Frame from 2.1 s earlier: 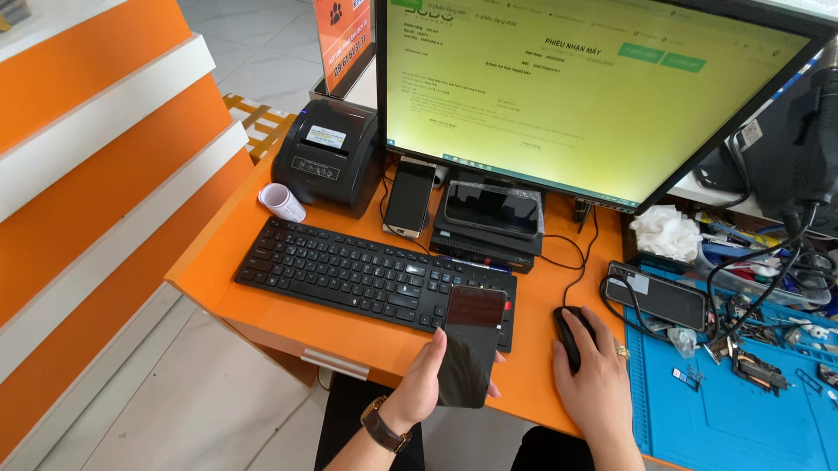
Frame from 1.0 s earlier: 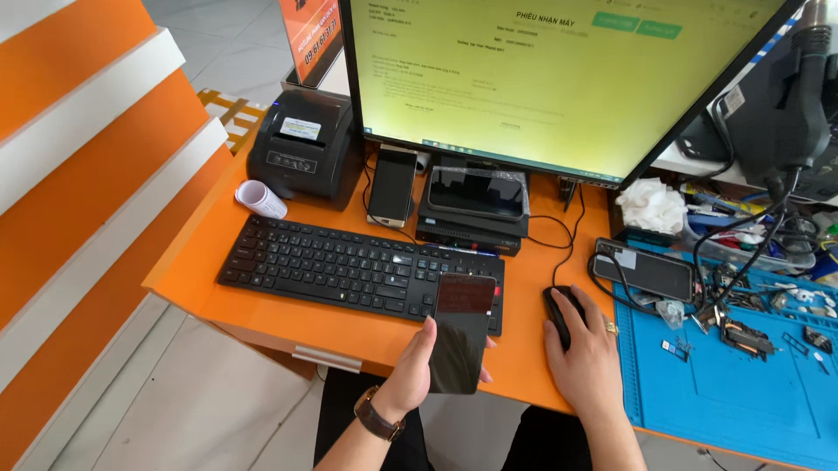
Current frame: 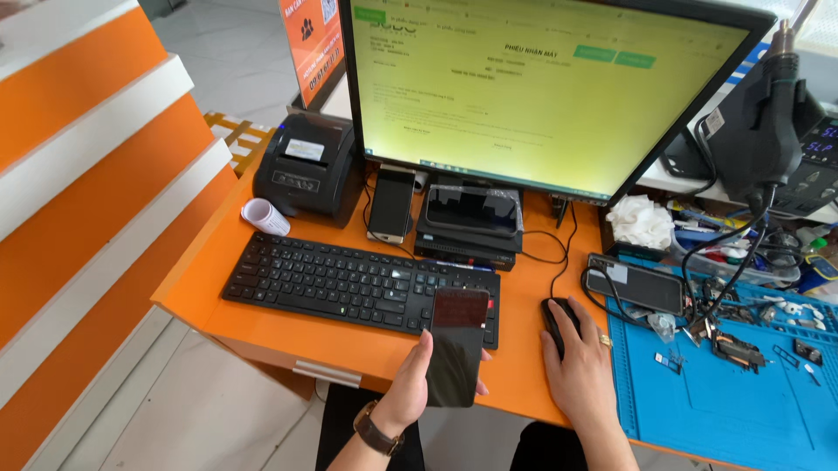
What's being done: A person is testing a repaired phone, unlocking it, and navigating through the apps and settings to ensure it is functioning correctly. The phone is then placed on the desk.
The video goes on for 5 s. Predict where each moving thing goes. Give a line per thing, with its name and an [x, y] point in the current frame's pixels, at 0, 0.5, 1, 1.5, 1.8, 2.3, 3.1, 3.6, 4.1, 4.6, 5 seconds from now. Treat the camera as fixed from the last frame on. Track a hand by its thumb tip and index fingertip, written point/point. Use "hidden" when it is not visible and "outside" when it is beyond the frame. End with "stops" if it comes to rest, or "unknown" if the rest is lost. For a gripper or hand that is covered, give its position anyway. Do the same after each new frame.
black smartphone with red tab: [457, 347] [456, 349] [453, 342] [448, 344] [440, 347] [451, 346] [454, 465] outside [472, 459] [461, 435] [460, 439]
left hand: [426, 335]/[486, 360] [425, 335]/[485, 361] [423, 330]/[486, 358] [420, 332]/[474, 348] [412, 335]/[465, 357] [422, 335]/[475, 351] [422, 429]/[495, 467] outside [433, 448]/outside [422, 421]/[495, 444] [416, 438]/[465, 436]
right hand: [545, 340]/[553, 309] [545, 339]/[554, 308] [549, 334]/[556, 305] [546, 337]/[551, 309] [547, 339]/[553, 310] [549, 339]/[558, 311] outside/[492, 465] outside outside outside/[521, 459] outside

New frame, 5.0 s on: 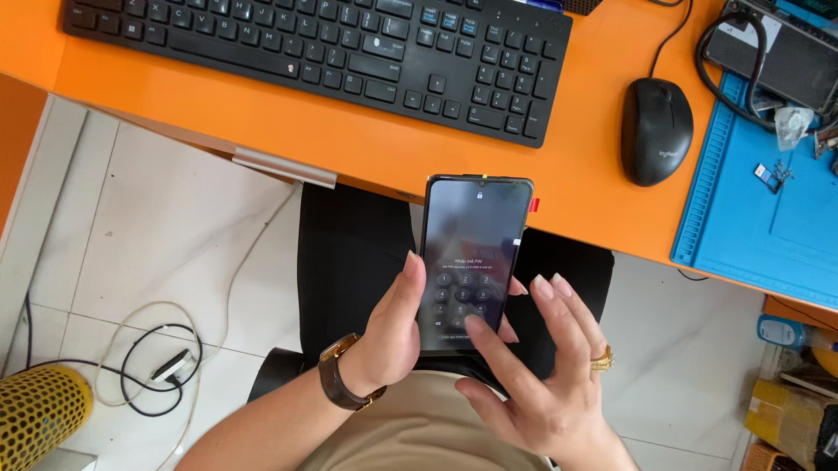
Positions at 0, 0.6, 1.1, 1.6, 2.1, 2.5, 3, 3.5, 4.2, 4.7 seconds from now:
black smartphone with red tab: [471, 264] [476, 266] [468, 258] [476, 264] [504, 299] [500, 295] [496, 293] [494, 288] [479, 278] [478, 266]
left hand: [414, 263]/[477, 259] [421, 265]/[462, 296] [412, 246]/[511, 266] [418, 256]/[493, 260] [456, 295]/[460, 337] [451, 291]/[436, 327] [443, 289]/[430, 328] [440, 281]/[499, 284] [427, 269]/[520, 277] [396, 260]/[496, 269]
right hand: [462, 388]/[474, 328] [472, 396]/[480, 315] [501, 374]/[507, 326] [506, 357]/[529, 296] [552, 328]/[581, 243] [536, 354]/[561, 275] [547, 370]/[555, 292] [522, 348]/[540, 291] [558, 344]/[579, 253] [451, 421]/[446, 363]

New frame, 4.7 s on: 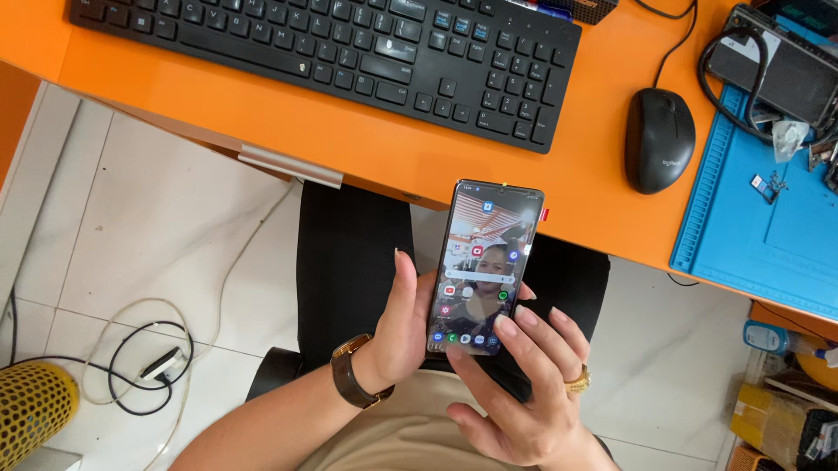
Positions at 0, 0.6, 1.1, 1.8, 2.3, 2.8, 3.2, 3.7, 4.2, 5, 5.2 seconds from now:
black smartphone with red tab: [483, 268] [481, 266] [488, 270] [494, 286] [478, 268] [475, 269] [478, 273] [488, 286] [485, 283] [472, 269] [472, 270]
left hand: [402, 261]/[500, 271] [399, 263]/[501, 269] [396, 264]/[507, 287] [402, 288]/[519, 305] [392, 269]/[491, 276] [388, 269]/[489, 283] [391, 270]/[513, 286] [407, 282]/[506, 305] [403, 280]/[513, 313] [394, 263]/[514, 287] [392, 271]/[467, 253]
right hand: [458, 422]/[452, 364] [454, 402]/[448, 351] [442, 442]/[431, 369] [552, 336]/[548, 242] [476, 418]/[470, 319] [453, 451]/[440, 357] [491, 454]/[468, 372] [542, 394]/[536, 291] [511, 401]/[510, 311] [504, 433]/[483, 357] [518, 423]/[500, 345]

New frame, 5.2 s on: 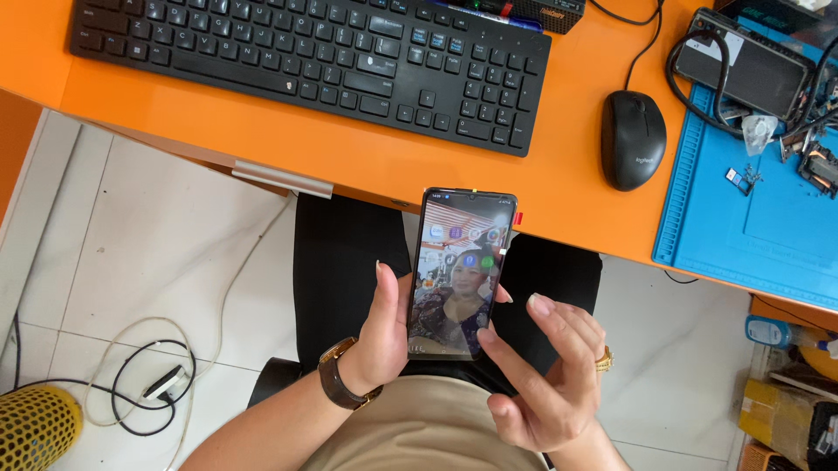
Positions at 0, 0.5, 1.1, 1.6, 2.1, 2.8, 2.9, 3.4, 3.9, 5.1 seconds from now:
black smartphone with red tab: [458, 272] [478, 288] [470, 282] [460, 273] [462, 275] [460, 274] [465, 275] [469, 282] [465, 283] [440, 281]
left hand: [380, 276]/[454, 256] [405, 293]/[498, 296] [393, 286]/[489, 290] [383, 277]/[499, 297] [386, 279]/[494, 306] [383, 277]/[484, 287] [389, 279]/[488, 291] [394, 286]/[495, 314] [410, 282]/[474, 277] [390, 259]/[488, 271]
right hand: [503, 416]/[486, 343] [515, 362]/[513, 302] [483, 372]/[485, 316] [540, 363]/[531, 313] [471, 409]/[452, 337] [487, 382]/[483, 330] [492, 377]/[489, 322] [495, 388]/[515, 312] [515, 390]/[501, 297] [501, 419]/[492, 342]

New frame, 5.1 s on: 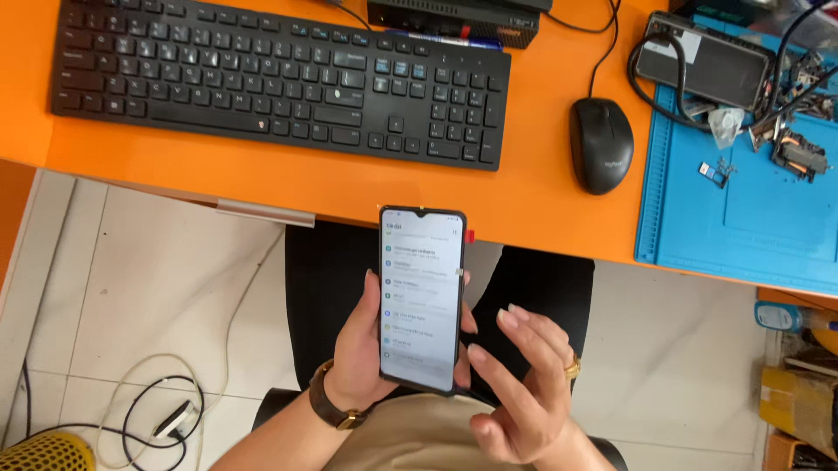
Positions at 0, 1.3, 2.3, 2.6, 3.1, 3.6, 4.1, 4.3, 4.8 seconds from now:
black smartphone with red tab: [422, 298] [423, 292] [453, 313] [442, 301] [441, 295] [435, 294] [437, 296] [431, 294] [436, 300]
left hand: [370, 281]/[470, 285] [369, 289]/[464, 287] [396, 325]/[483, 322] [375, 303]/[474, 302] [378, 300]/[461, 293] [369, 298]/[462, 297] [362, 304]/[465, 295] [354, 301]/[472, 307] [347, 313]/[467, 300]
right hand: [488, 434]/[477, 356] [483, 410]/[473, 337] [470, 422]/[466, 330] [476, 390]/[482, 322] [458, 434]/[448, 387] [453, 444]/[443, 391] [450, 390]/[463, 317] [453, 429]/[441, 373] [447, 391]/[453, 315]

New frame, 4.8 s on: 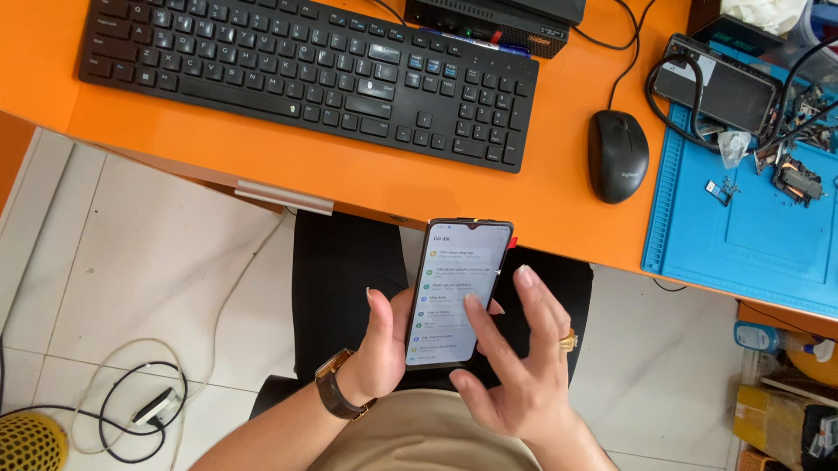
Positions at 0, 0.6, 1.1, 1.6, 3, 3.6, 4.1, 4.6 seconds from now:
black smartphone with red tab: [456, 293] [458, 293] [449, 287] [459, 293] [442, 276] [440, 284] stops
left hand: [371, 299]/[483, 296] [358, 298]/[479, 291] [352, 290]/[471, 292] [366, 290]/[487, 295] [363, 274]/[466, 281] [393, 268]/[472, 249] [389, 270]/[469, 255] [384, 281]/[477, 271]
right hand: [462, 382]/[472, 309] [476, 394]/[461, 329] [461, 407]/[449, 333] [483, 396]/[474, 307] [454, 441]/[435, 366] [459, 364]/[455, 386] [456, 357]/[449, 382] [450, 373]/[462, 378]

